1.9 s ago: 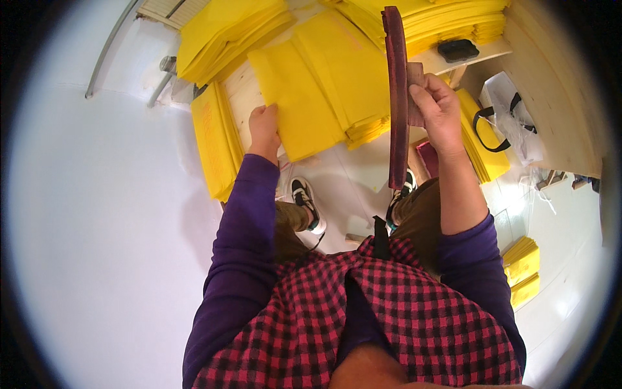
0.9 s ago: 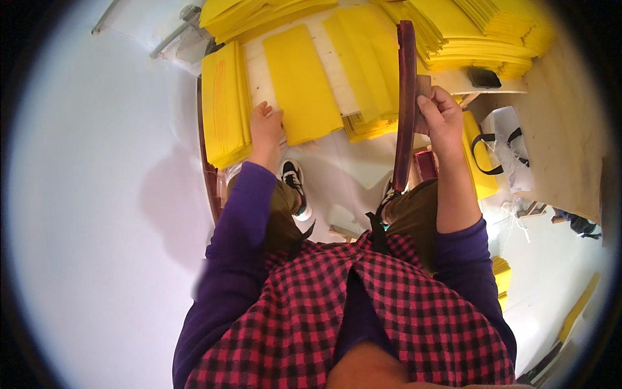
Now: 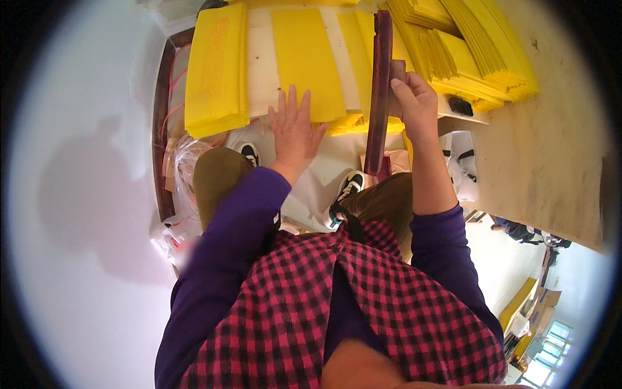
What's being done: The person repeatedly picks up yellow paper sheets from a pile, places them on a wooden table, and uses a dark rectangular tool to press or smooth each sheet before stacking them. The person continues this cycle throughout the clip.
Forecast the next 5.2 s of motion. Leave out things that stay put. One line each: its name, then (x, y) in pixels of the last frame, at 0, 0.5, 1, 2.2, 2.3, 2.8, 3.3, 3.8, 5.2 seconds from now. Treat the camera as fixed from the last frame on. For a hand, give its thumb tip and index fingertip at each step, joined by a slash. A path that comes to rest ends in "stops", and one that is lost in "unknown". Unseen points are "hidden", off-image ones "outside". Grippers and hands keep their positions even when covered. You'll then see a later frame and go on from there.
long dark red wooden stamp: (383, 89) (387, 83) (382, 83) (333, 52) (327, 50) (314, 54) (314, 56) (320, 44) (406, 113)
left hand: (321, 124)/(305, 96) (330, 124)/(329, 121) (333, 119)/(336, 118) (329, 114)/(332, 116) (330, 114)/(333, 117) (330, 116)/(335, 118) (331, 117)/(335, 117) (325, 118)/(328, 116) (289, 45)/(290, 47)
right hand: (393, 78)/(392, 83) (399, 67)/(396, 71) (391, 68)/(391, 73) (330, 37)/(342, 39) (322, 37)/(334, 38) (307, 42)/(318, 41) (307, 44)/(317, 43) (317, 29)/(327, 33) (415, 110)/(414, 110)

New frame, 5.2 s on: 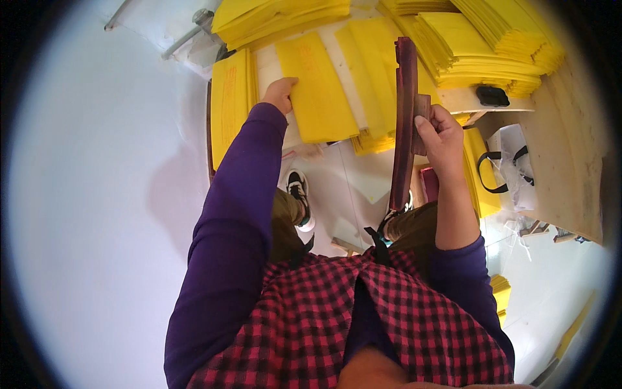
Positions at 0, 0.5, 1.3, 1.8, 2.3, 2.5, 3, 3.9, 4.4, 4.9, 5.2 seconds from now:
long dark red wooden stamp: (407, 123) (415, 122) (396, 119) (406, 117) (443, 122) (451, 125) (461, 130) (469, 131) stops
yellow paper sheet: (316, 87) (277, 90) (224, 112) (230, 108) stops
yellow paper sheet: (367, 76) (367, 76) (367, 76) (367, 76) (367, 76) (367, 76) (380, 74) (388, 75) (387, 75) stops
left hand: (296, 77)/(300, 78) (261, 80)/(267, 71) (211, 106)/(217, 102) (207, 96)/(200, 91) (361, 128)/(367, 133) (371, 123)/(374, 126) (377, 98)/(376, 93) (385, 92)/(380, 94) (383, 94)/(375, 91) (381, 86)/(375, 82) (376, 84)/(374, 81)
right hand: (417, 117)/(417, 117) (423, 117)/(423, 118) (403, 116)/(404, 116) (416, 115)/(416, 115) (455, 119)/(453, 117) (464, 124)/(461, 120) (474, 128)/(471, 132) (482, 129)/(478, 129) stops

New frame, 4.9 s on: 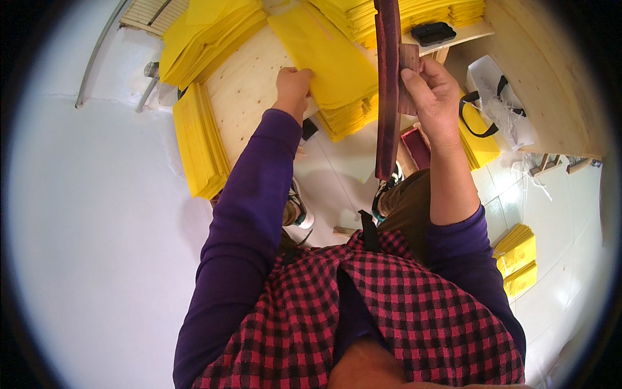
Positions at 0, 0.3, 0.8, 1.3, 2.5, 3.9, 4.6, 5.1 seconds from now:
long dark red wooden stamp: (389, 80) (389, 80) (389, 79) (386, 79) (403, 62) (423, 163) (420, 165) (419, 160)
yellow paper sheet: (317, 56) (314, 58) (301, 65) (281, 82) (253, 102) stops
left hand: (313, 71)/(308, 70) (307, 71)/(307, 69) (293, 83)/(297, 78) (263, 106)/(265, 100) (254, 131)/(237, 123) (251, 135)/(248, 128) unknown
right hand: (403, 70)/(400, 70) (402, 69)/(400, 71) (401, 69)/(402, 75) (397, 69)/(395, 70) (418, 59)/(415, 54) (427, 167)/(427, 166) stops

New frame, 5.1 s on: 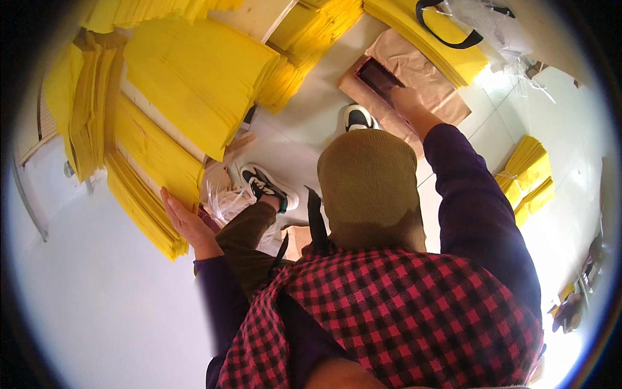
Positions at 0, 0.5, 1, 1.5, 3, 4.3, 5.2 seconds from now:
long dark red wooden stamp: (388, 88) (392, 87) (390, 83) (390, 82) (374, 80) stops
left hand: (169, 200)/(165, 187) (178, 210)/(168, 199) (208, 203)/(175, 205) (208, 197)/(170, 198) (211, 205)/(193, 205) (204, 192)/(204, 184) (201, 185)/(198, 178)
right hand: (397, 97)/(398, 95) (397, 92)/(401, 91) (401, 98)/(412, 92) (401, 99)/(408, 92) (307, 59)/(309, 55) (196, 184)/(191, 186) (183, 195)/(181, 194)

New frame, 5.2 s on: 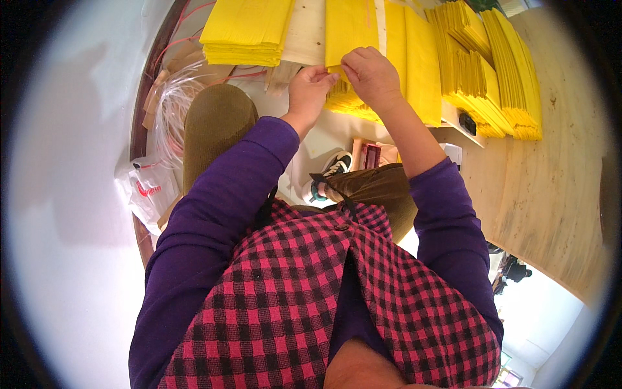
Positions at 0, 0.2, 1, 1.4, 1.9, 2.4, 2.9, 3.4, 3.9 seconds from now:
long dark red wooden stamp: (371, 158) (371, 158) (371, 158) (371, 158) (371, 158) (371, 158) (371, 158) (371, 158) (365, 168)
left hand: (334, 75)/(331, 69) (334, 74)/(331, 69) (329, 75)/(326, 69) (318, 69)/(317, 74) (325, 74)/(325, 79) (335, 89)/(335, 90) (306, 123)/(298, 121) (290, 125)/(284, 128) (282, 124)/(277, 130)

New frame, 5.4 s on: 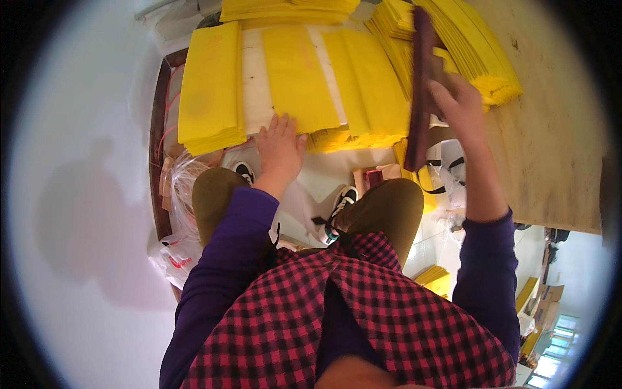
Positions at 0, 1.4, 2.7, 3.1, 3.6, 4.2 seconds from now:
long dark red wooden stamp: (422, 88) (300, 75) (348, 65) (365, 112) (378, 117) (382, 117)
right hand: (432, 86)/(439, 91) (295, 65)/(306, 65) (357, 55)/(355, 63) (372, 109)/(372, 116) (384, 117)/(388, 126) (386, 117)/(387, 123)

